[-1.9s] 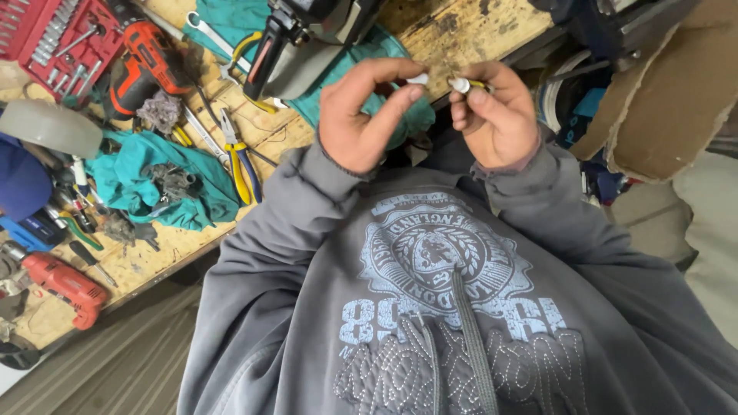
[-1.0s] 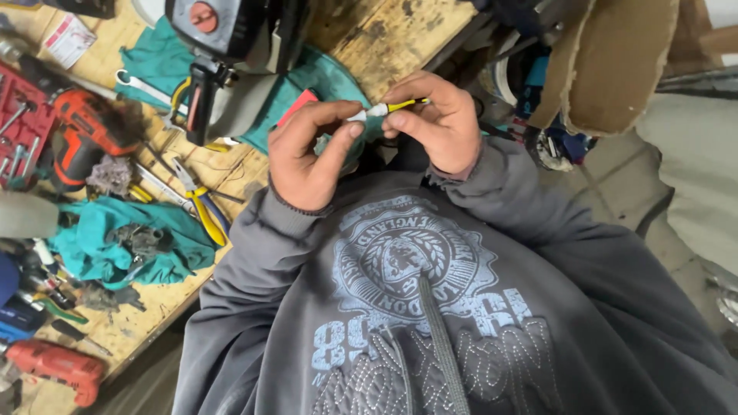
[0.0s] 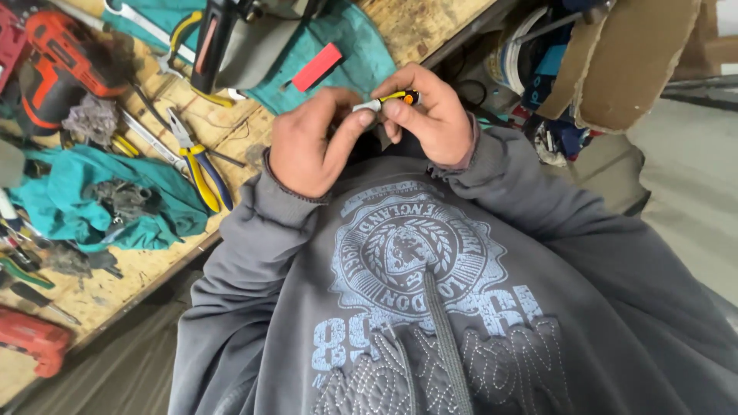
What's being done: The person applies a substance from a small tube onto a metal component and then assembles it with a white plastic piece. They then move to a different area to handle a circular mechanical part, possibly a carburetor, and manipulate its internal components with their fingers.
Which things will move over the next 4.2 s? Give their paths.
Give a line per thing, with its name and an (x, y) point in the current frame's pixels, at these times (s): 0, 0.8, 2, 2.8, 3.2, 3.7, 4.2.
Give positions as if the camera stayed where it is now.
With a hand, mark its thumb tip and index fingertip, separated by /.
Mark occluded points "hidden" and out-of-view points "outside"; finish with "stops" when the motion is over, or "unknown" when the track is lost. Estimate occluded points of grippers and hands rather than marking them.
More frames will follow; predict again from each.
small yellow glue tube: (395, 98) (341, 132) (311, 139) (288, 153) (291, 153) (289, 144) hidden
white tube cap: (364, 107) (308, 149) (287, 158) (283, 165) (284, 155) (273, 149) (269, 155)
left hand: (367, 118)/(354, 94) (311, 148)/(306, 150) (295, 151)/(290, 148) (280, 156)/(283, 161) (277, 148)/(281, 159) (284, 145)/(273, 140) (278, 151)/(273, 147)
right hand: (390, 106)/(381, 96) (327, 138)/(322, 137) (303, 150)/(300, 151) (296, 162)/(281, 138) (295, 163)/(287, 142) (298, 158)/(279, 134) (297, 153)/(276, 137)

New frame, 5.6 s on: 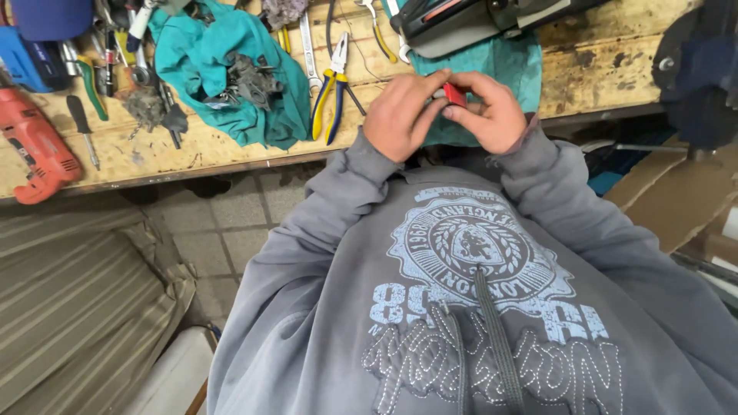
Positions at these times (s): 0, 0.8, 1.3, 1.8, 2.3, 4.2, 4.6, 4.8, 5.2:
small red cardboard box: (454, 95) (436, 94) (400, 114) (297, 178) (257, 182) hidden hidden hidden hidden
left hand: (438, 100)/(438, 77) (421, 103)/(418, 90) (380, 129)/(372, 120) (260, 210)/(251, 204) (214, 219)/(206, 215) unknown
right hand: (449, 111)/(447, 81) (442, 109)/(427, 81) (406, 130)/(390, 104) (309, 192)/(292, 168) (274, 192)/(256, 169) (159, 156)/(173, 151) (150, 153)/(165, 148) (147, 154)/(162, 149) (139, 157)/(157, 152)

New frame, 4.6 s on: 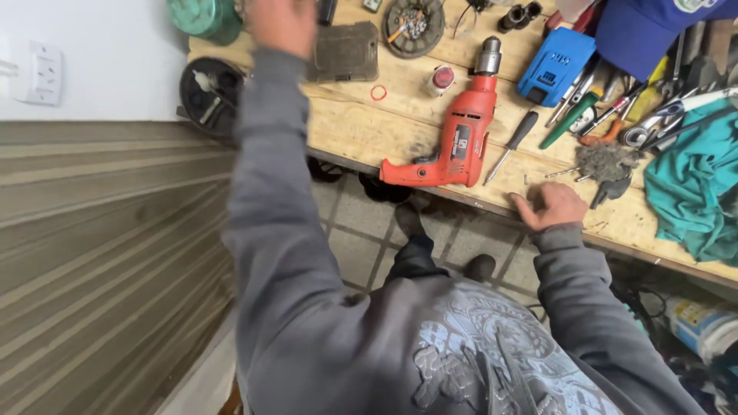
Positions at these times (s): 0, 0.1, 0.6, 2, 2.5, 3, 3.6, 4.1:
right hand: (512, 199)/(535, 203) (509, 199)/(532, 203) (508, 200)/(534, 206) (509, 201)/(532, 206) (513, 198)/(536, 204) (518, 192)/(541, 198) (549, 289)/(549, 298) outside

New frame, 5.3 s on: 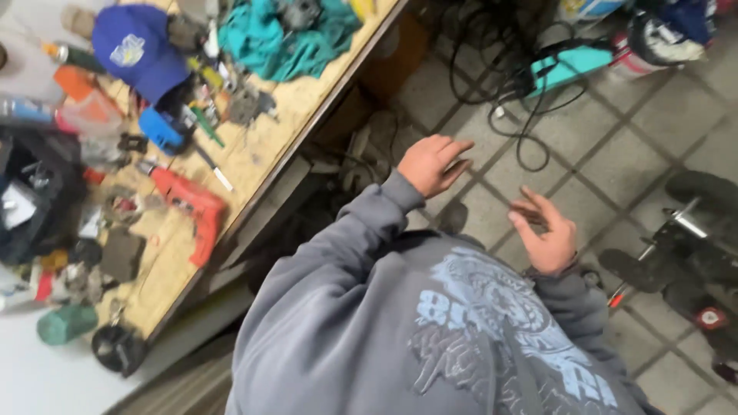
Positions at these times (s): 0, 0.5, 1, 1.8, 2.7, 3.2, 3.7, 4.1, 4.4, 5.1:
left hand: (468, 169)/(472, 150) (572, 247)/(598, 235) (630, 373)/(663, 374) outside outside outside outside outside (722, 337)/(716, 329) (710, 360)/(720, 342)
right hand: (511, 221)/(518, 197) (581, 296)/(589, 282) (591, 397)/(598, 387) outside outside outside outside outside outside (737, 356)/outside

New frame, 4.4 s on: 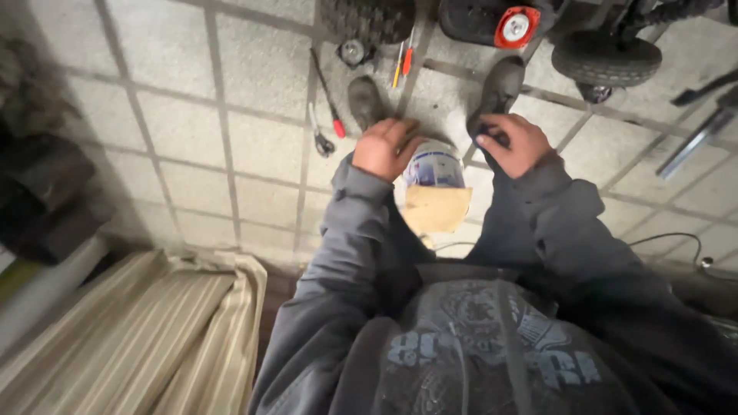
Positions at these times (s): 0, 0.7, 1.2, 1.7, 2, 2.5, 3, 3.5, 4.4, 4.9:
black recoil starter with white pulley: (354, 52) (354, 52) (354, 52) (359, 45) (352, 50) (469, 148) (584, 166) (581, 168) stops
left hand: (412, 133)/(406, 119) (456, 152)/(465, 119) (337, 80)/(322, 69) (365, 61)/(350, 21) (356, 58)/(342, 29) (446, 153)/(469, 135) (541, 195)/(561, 180) (546, 182)/(570, 172) (547, 199)/(566, 184) (548, 184)/(565, 184)
right hand: (481, 142)/(486, 119) (488, 133)/(495, 100) (486, 168)/(487, 150) (484, 144)/(489, 120) (485, 144)/(490, 122) (514, 163)/(501, 110) (611, 201)/(618, 139) (603, 203)/(621, 131) (618, 189)/(603, 124) (599, 192)/(609, 137)

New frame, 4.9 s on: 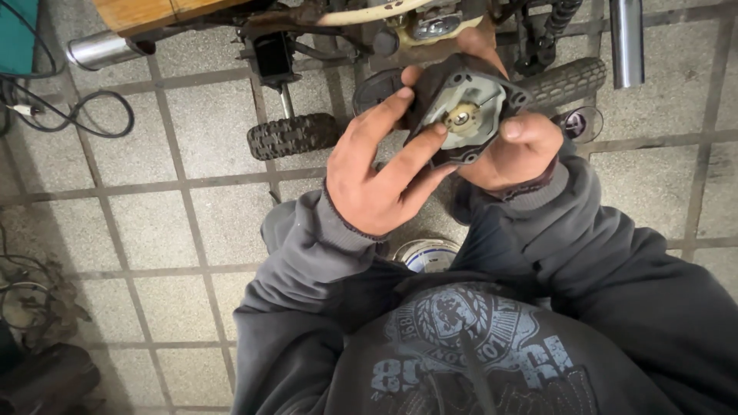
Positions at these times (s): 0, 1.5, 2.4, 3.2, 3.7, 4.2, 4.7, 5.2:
black recoil starter with white pulley: (464, 112) (462, 114) (470, 91) (473, 91) (474, 94) (475, 98) (469, 104) (476, 105)
left hand: (449, 161)/(437, 128) (449, 168)/(430, 123) (458, 179)/(453, 159) (478, 207)/(460, 201) (482, 217)/(462, 209) (481, 215)/(460, 207) (474, 202)/(454, 191) (481, 217)/(461, 206)
right hand: (517, 130)/(461, 46) (482, 167)/(490, 53) (519, 113)/(489, 10) (536, 115)/(483, 30) (538, 118)/(467, 41) (548, 114)/(481, 26) (536, 124)/(476, 33) (543, 119)/(480, 31)

